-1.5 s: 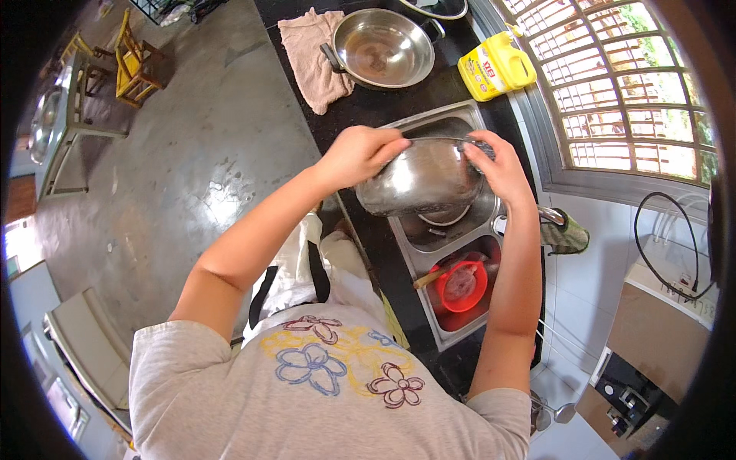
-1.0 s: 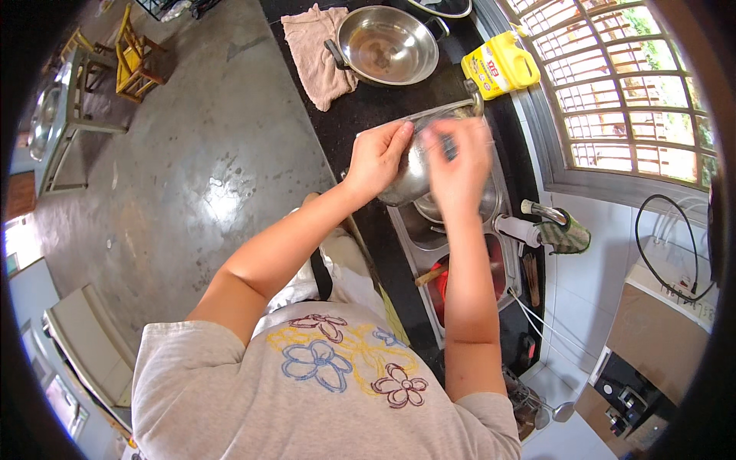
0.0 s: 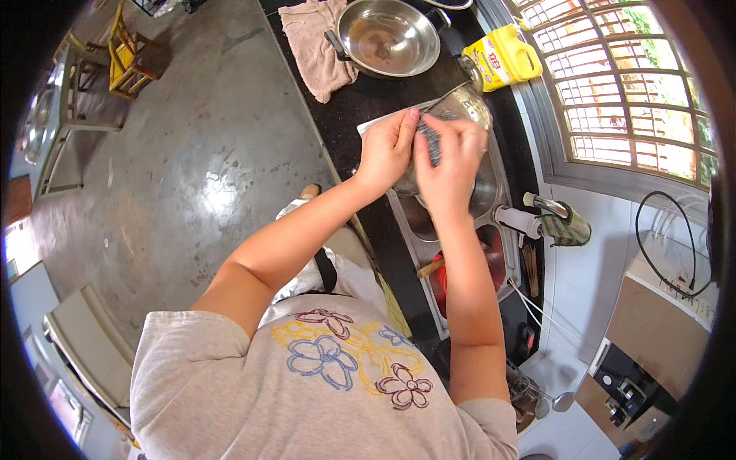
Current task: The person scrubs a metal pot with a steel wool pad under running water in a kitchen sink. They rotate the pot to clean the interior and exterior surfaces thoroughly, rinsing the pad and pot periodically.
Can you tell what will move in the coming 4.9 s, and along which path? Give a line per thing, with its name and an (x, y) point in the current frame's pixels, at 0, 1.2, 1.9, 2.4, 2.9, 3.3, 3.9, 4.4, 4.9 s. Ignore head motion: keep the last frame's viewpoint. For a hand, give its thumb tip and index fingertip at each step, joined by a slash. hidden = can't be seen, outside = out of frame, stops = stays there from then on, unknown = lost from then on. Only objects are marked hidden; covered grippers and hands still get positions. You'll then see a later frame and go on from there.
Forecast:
steel pot with scorched bottom: (439, 136) (426, 139) (430, 138) (422, 147) (422, 159) (430, 160) (435, 146) stops
steel wool pad: (430, 140) (472, 124) (481, 116) (466, 144) (477, 133) (494, 130) (478, 130) (443, 148) (499, 140)
left hand: (418, 114)/(410, 135) (391, 106)/(399, 133) (392, 107)/(398, 137) (387, 114)/(396, 137) (413, 135)/(401, 149) (386, 128)/(393, 145) (423, 115)/(408, 131) (414, 109)/(401, 134) (410, 110)/(406, 136)
right hand: (432, 131)/(444, 116) (457, 119)/(458, 115) (459, 113)/(464, 112) (452, 126)/(459, 124) (459, 123)/(465, 122) (481, 129)/(497, 118) (462, 127)/(482, 113) (445, 137)/(460, 133) (475, 126)/(489, 134)

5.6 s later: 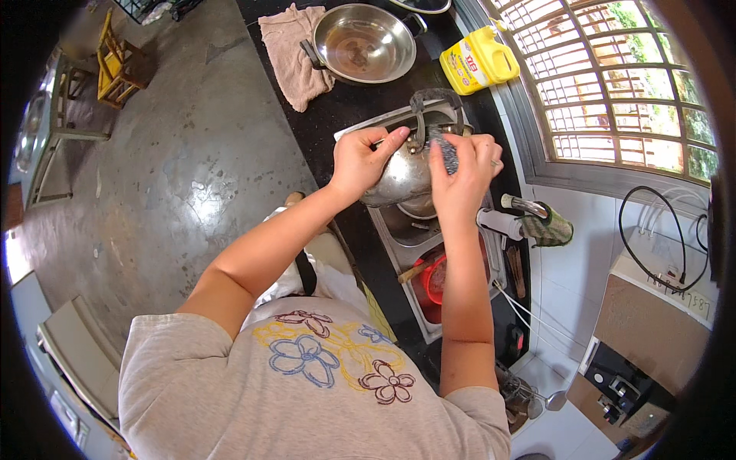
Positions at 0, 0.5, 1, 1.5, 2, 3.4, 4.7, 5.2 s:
steel pot with scorched bottom: (412, 164) (427, 151) (430, 155) (440, 147) (439, 156) (466, 151) (463, 149) (467, 136)
steel wool pad: (446, 154) (462, 158) (437, 154) (423, 147) (448, 135) (427, 144) (447, 147) (448, 141)
left hand: (403, 133)/(391, 152) (428, 119)/(411, 93) (440, 159)/(442, 123) (424, 155)/(418, 120) (430, 153)/(447, 133) (420, 154)/(427, 137) (430, 163)/(443, 151) (434, 163)/(444, 148)
right hand: (433, 149)/(447, 140) (439, 151)/(466, 141) (426, 174)/(446, 150) (444, 171)/(456, 157) (443, 179)/(453, 166) (468, 182)/(473, 168) (485, 176)/(474, 154) (484, 151)/(473, 136)

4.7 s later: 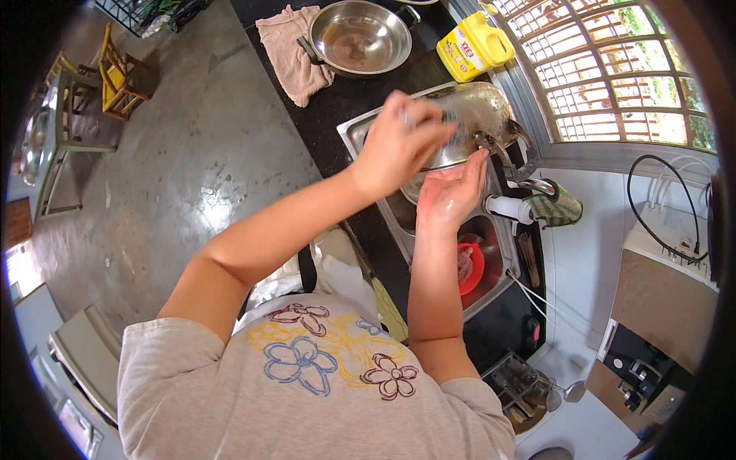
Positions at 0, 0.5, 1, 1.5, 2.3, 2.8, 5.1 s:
steel pot with scorched bottom: (462, 127) (464, 113) (440, 106) (429, 90) (415, 106) (426, 154) (422, 153)
steel wool pad: (445, 124) (446, 118) (447, 143) (389, 103) (435, 135) (482, 128) (467, 116)
left hand: (429, 142)/(441, 129) (434, 142)/(441, 125) (439, 159)/(451, 149) (411, 111)/(386, 95) (427, 160)/(417, 143) (416, 129)/(406, 147) (407, 110)/(411, 132)
right hand: (486, 151)/(474, 131) (482, 126)/(471, 113) (490, 135)/(472, 116) (478, 141)/(462, 121) (424, 129)/(448, 107) (465, 121)/(471, 111) (448, 115)/(459, 104)

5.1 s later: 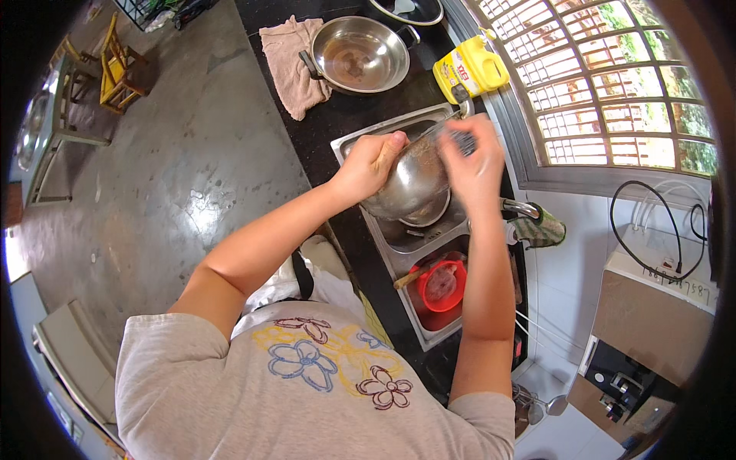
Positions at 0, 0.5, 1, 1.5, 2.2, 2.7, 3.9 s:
steel pot with scorched bottom: (414, 175) (416, 171) (422, 142) (422, 158) (416, 163) (416, 180) (414, 161)
steel wool pad: (460, 141) (462, 134) (478, 117) (492, 144) (455, 140) (462, 159) (443, 167)
left hand: (403, 132)/(405, 153) (408, 156)/(386, 170) (405, 116)/(404, 130) (396, 133)/(385, 154) (415, 146)/(397, 159) (415, 155)/(405, 158) (395, 133)/(385, 148)
right hand: (442, 140)/(453, 129) (452, 131)/(449, 114) (468, 125)/(488, 110) (471, 147)/(484, 139) (437, 139)/(459, 138) (440, 155)/(457, 150) (436, 164)/(443, 154)

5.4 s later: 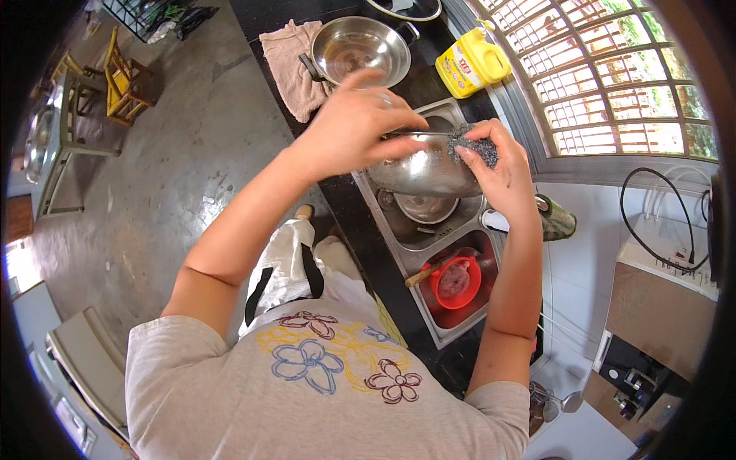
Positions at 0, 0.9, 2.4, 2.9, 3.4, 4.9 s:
steel pot with scorched bottom: (425, 164) (435, 168) (404, 167) (420, 149) (421, 153) (355, 180)
steel wool pad: (474, 147) (496, 138) (425, 149) (463, 162) (438, 167) (372, 189)
left hand: (412, 139)/(414, 116) (418, 200)/(388, 168) (398, 138)/(391, 153) (392, 124)/(388, 148) (385, 126)/(395, 142) (317, 143)/(318, 153)
right hand: (461, 147)/(475, 135) (466, 135)/(478, 131) (425, 141)/(439, 137) (438, 150)/(453, 156) (428, 147)/(443, 153) (363, 190)/(370, 183)

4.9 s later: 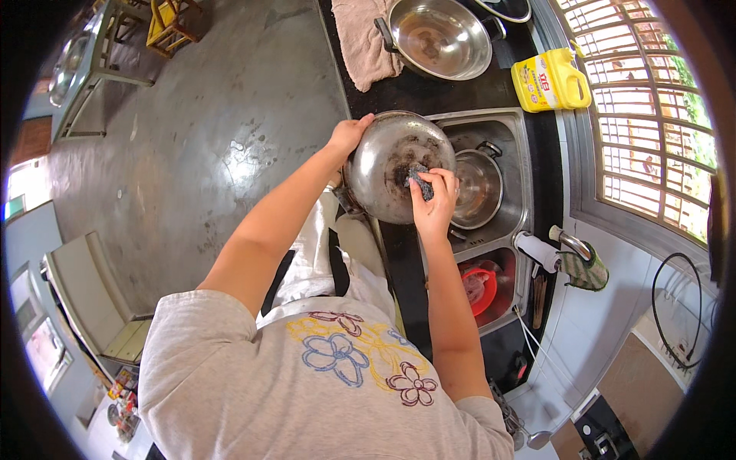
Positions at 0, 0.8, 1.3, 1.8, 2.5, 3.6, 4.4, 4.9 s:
steel pot with scorched bottom: (401, 166) (399, 163) (400, 163) (399, 166) (396, 148) (480, 166) (491, 161) (478, 142)
steel wool pad: (421, 183) (406, 140) (406, 187) (417, 157) hidden hidden hidden hidden
left hand: (371, 116)/(368, 127) (399, 198)/(387, 132) (395, 200)/(387, 135) (395, 203)/(390, 138) (406, 178)/(424, 141) (476, 210)/(505, 193) (475, 223)/(519, 220) (472, 196)/(512, 189)
right hand: (411, 182)/(421, 176) (398, 149)/(400, 143) (398, 183)/(400, 177) (404, 165)/(408, 159) (435, 161)/(440, 150) (516, 196)/(493, 172) (535, 201)/(519, 176) (530, 196)/(515, 171)

